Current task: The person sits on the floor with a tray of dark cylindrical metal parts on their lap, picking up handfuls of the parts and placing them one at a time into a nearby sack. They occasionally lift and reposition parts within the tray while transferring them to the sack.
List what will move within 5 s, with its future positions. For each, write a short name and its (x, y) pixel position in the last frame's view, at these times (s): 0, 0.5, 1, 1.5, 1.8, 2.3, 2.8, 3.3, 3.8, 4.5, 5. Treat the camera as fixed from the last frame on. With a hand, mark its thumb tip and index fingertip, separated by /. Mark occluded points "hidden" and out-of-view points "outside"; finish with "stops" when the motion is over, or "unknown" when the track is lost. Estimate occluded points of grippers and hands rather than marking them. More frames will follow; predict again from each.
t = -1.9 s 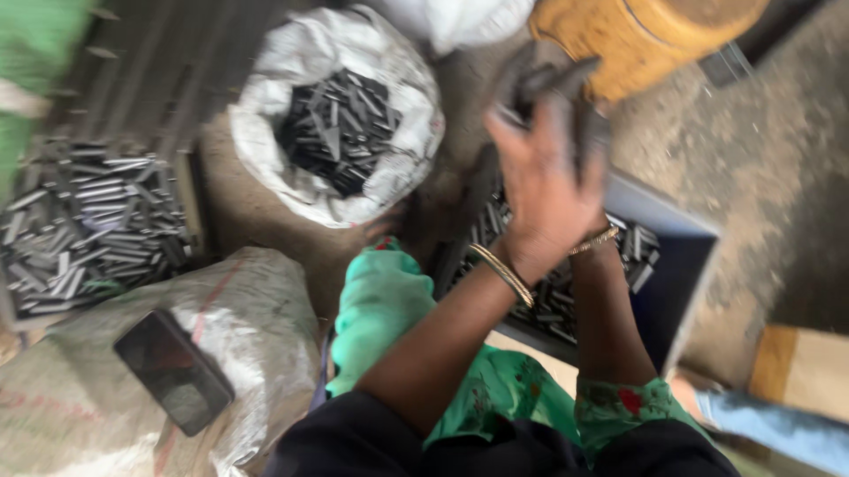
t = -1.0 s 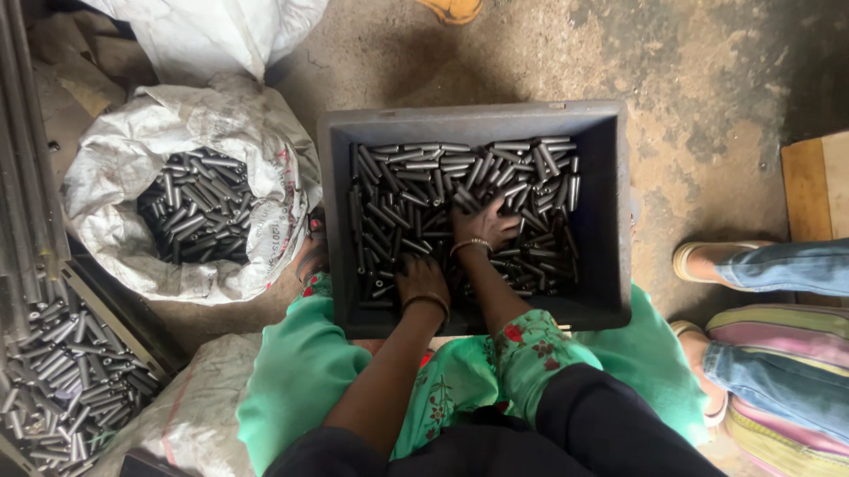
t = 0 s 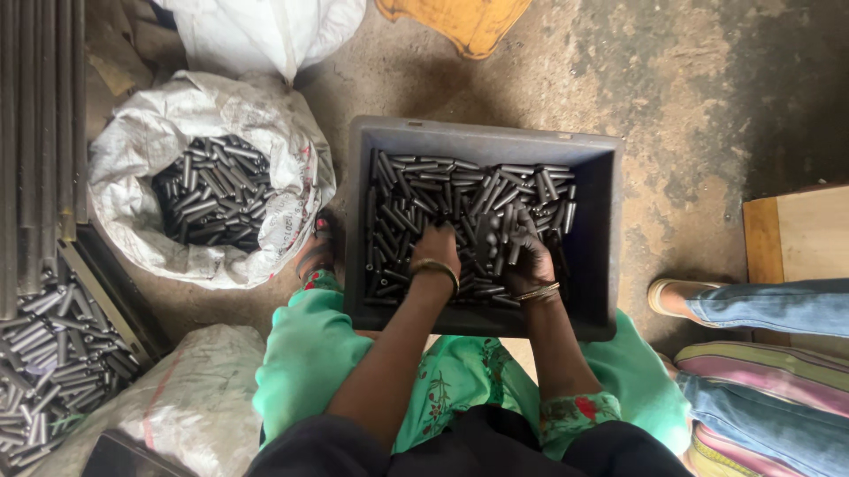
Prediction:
handful of dark metal cylinders: (503, 238) (508, 235) (466, 199) hidden hidden hidden hidden hidden hidden hidden hidden
handful of dark metal cylinders: (439, 223) (476, 199) (443, 135) (331, 124) (372, 133) (400, 165) hidden hidden hidden hidden hidden
handful of dark metal cylinders: hidden hidden hidden hidden hidden hidden hidden (491, 231) (419, 197) hidden hidden
left hand: (446, 250)/(447, 238) (459, 178)/(464, 180) (461, 118)/(464, 113) (344, 93)/(336, 91) (395, 118)/(388, 111) (427, 148)/(425, 142) (432, 292)/(430, 281) (430, 301)/(429, 299) (380, 165)/(361, 160) (433, 259)/(429, 228) (414, 283)/(416, 254)
right hand: (513, 235)/(512, 202) (583, 203)/(528, 182) (463, 158)/(428, 162) (428, 132)/(419, 132) (500, 227)/(525, 214) (424, 245)/(469, 195) (432, 244)/(445, 220) (534, 200)/(491, 201) (431, 150)/(403, 155) (450, 285)/(438, 244) (444, 297)/(447, 261)

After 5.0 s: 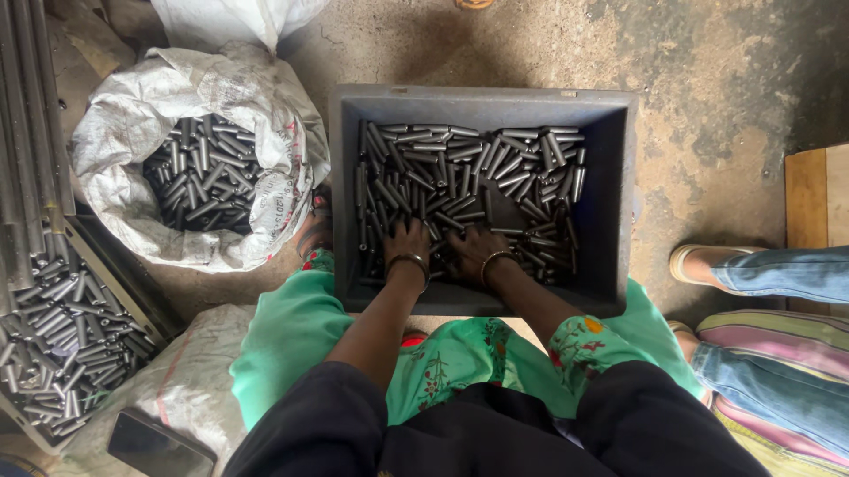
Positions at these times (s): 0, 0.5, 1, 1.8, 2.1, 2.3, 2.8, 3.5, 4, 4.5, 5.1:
handful of dark metal cylinders: hidden (489, 221) (492, 178) hidden hidden hidden hidden hidden hidden hidden hidden
handful of dark metal cylinders: hidden hidden hidden hidden hidden hidden (479, 214) (388, 154) hidden hidden hidden
left hand: (420, 257)/(421, 227) (417, 239)/(417, 230) (383, 151)/(384, 150) (422, 234)/(422, 198) (411, 256)/(415, 222) (392, 260)/(404, 229) (408, 260)/(414, 240) (292, 122)/(277, 113) (411, 139)/(397, 117) (429, 234)/(406, 179) (444, 221)/(428, 209)
right hand: (450, 270)/(453, 233) (482, 204)/(482, 203) (470, 166)/(460, 167) (454, 267)/(461, 203) (444, 278)/(448, 221) (442, 270)/(443, 221) (478, 214)/(474, 212) (383, 125)/(375, 112) (422, 154)/(425, 124) (418, 205)/(428, 166) (475, 239)/(487, 213)

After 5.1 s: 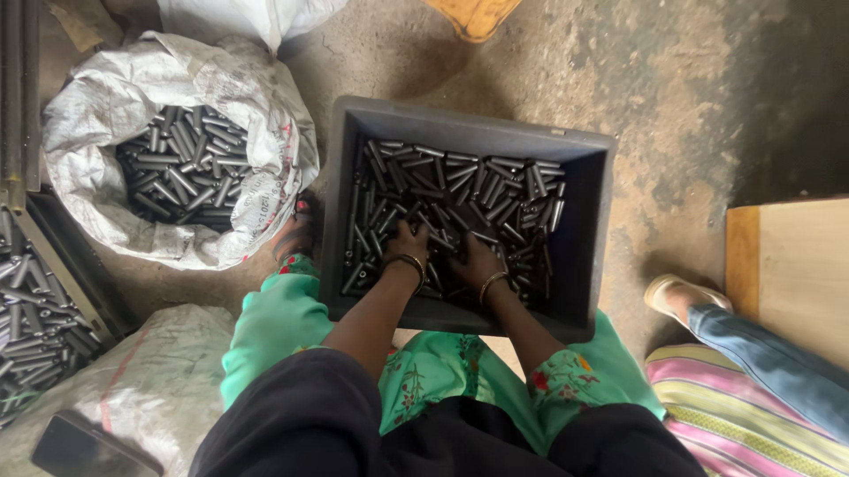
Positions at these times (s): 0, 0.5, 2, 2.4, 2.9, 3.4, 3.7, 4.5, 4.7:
handful of dark metal cylinders: (458, 238) (516, 236) hidden hidden hidden hidden hidden hidden hidden
handful of dark metal cylinders: (417, 220) (448, 172) (355, 151) (362, 152) (360, 143) (200, 81) (181, 82) (426, 138) (409, 132)
handful of dark metal cylinders: hidden hidden hidden (441, 207) (490, 214) (338, 153) hidden hidden hidden
left hand: (424, 239)/(408, 225) (454, 185)/(443, 175) (311, 85)/(337, 82) (340, 92)/(350, 90) (338, 82)/(333, 64) (200, 76)/(171, 28) (185, 62)/(159, 39) (447, 127)/(438, 122) (431, 120)/(422, 113)
right hand: (451, 260)/(464, 236) (562, 213)/(518, 201) (427, 219)/(464, 180) (425, 222)/(455, 196) (542, 190)/(490, 180) (383, 85)/(328, 82) (395, 107)/(386, 85) (415, 239)/(426, 213) (424, 226)/(441, 197)

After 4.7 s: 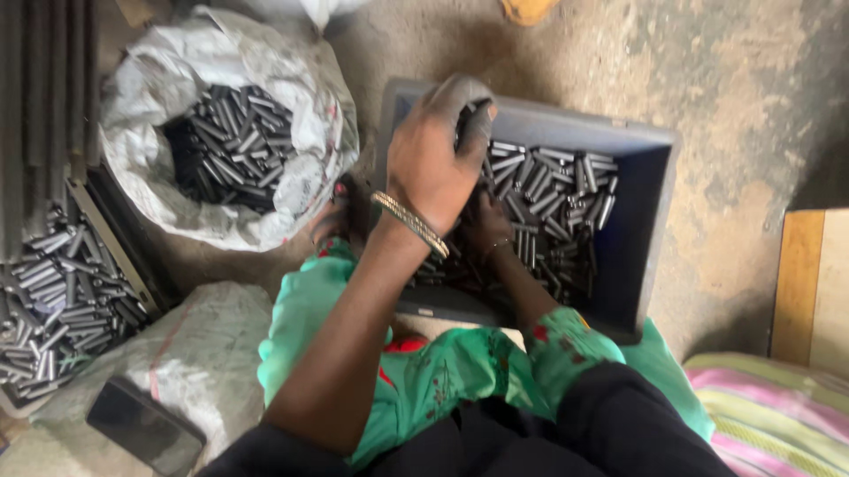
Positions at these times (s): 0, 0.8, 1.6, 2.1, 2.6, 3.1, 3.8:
handful of dark metal cylinders: (466, 122) (425, 71) (305, 21) (205, 27) (230, 84) (354, 35) hidden
handful of dark metal cylinders: hidden (529, 206) (500, 165) (405, 98) hidden hidden hidden
left hand: (490, 109)/(482, 102) (447, 39)/(445, 28) outside outside (257, 50)/(267, 63) (388, 22)/(391, 20) outside
right hand: (459, 216)/(478, 187) (593, 181)/(533, 157) (529, 167)/(497, 113) (396, 75)/(367, 52) (531, 158)/(536, 159) (441, 208)/(487, 192) (511, 180)/(504, 185)

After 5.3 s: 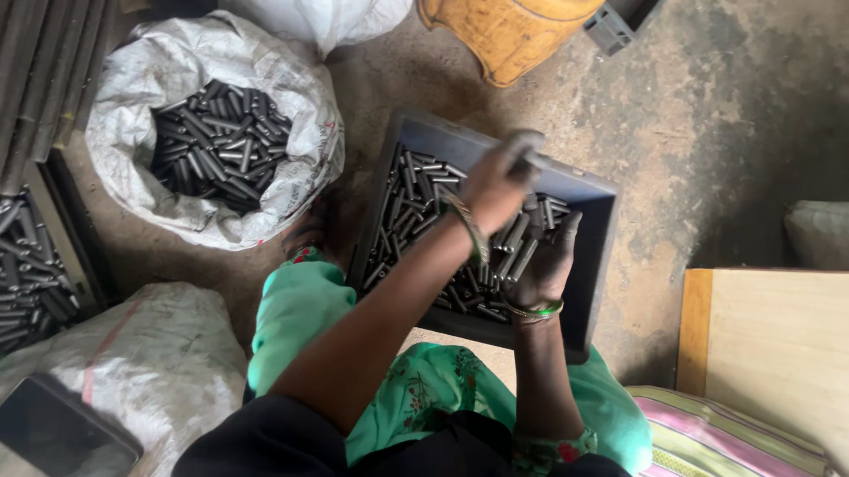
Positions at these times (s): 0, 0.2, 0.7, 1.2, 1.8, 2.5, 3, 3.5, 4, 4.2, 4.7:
handful of dark metal cylinders: (523, 167) (502, 151) (411, 81) (440, 123) (447, 124) (488, 141) (411, 85) (306, 85) (373, 119) (389, 119) (402, 128)
handful of dark metal cylinders: hidden hidden hidden hidden hidden (506, 241) (493, 201) hidden hidden hidden hidden
left hand: (538, 163)/(545, 148) (534, 138)/(541, 107) (428, 78)/(425, 51) (459, 88)/(470, 117) (472, 105)/(468, 111) (513, 141)/(511, 127) (435, 67)/(426, 53) (258, 31)/(267, 25) (355, 59)/(352, 57) (371, 66)/(369, 64) (392, 68)/(382, 65)
right hand: (581, 214)/(536, 187) (528, 198)/(493, 171) (451, 164)/(448, 140) (421, 300)/(428, 265) (420, 292)/(424, 268) (559, 225)/(526, 204) (557, 176)/(486, 157) (438, 182)/(447, 160) (436, 278)/(481, 248) (428, 283)/(434, 249) (459, 260)/(460, 243)

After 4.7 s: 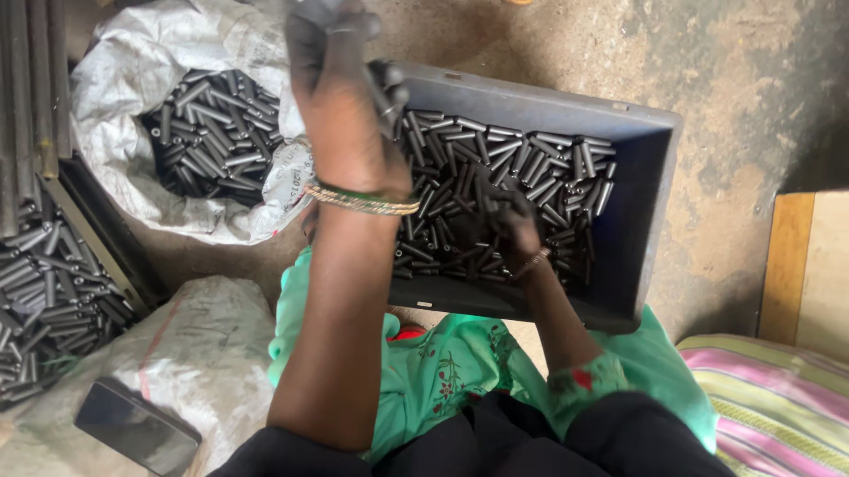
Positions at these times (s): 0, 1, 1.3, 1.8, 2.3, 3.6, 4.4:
left hand: (351, 19)/(341, 17) outside (441, 46)/outside (526, 104)/(488, 32) (545, 128)/(520, 64) (485, 69)/(468, 55) (453, 4)/outside
right hand: (491, 215)/(492, 195) (367, 11)/(305, 28) (511, 157)/(516, 153) (456, 114)/(464, 113) (504, 143)/(461, 120) (567, 168)/(552, 155) (458, 214)/(463, 196)

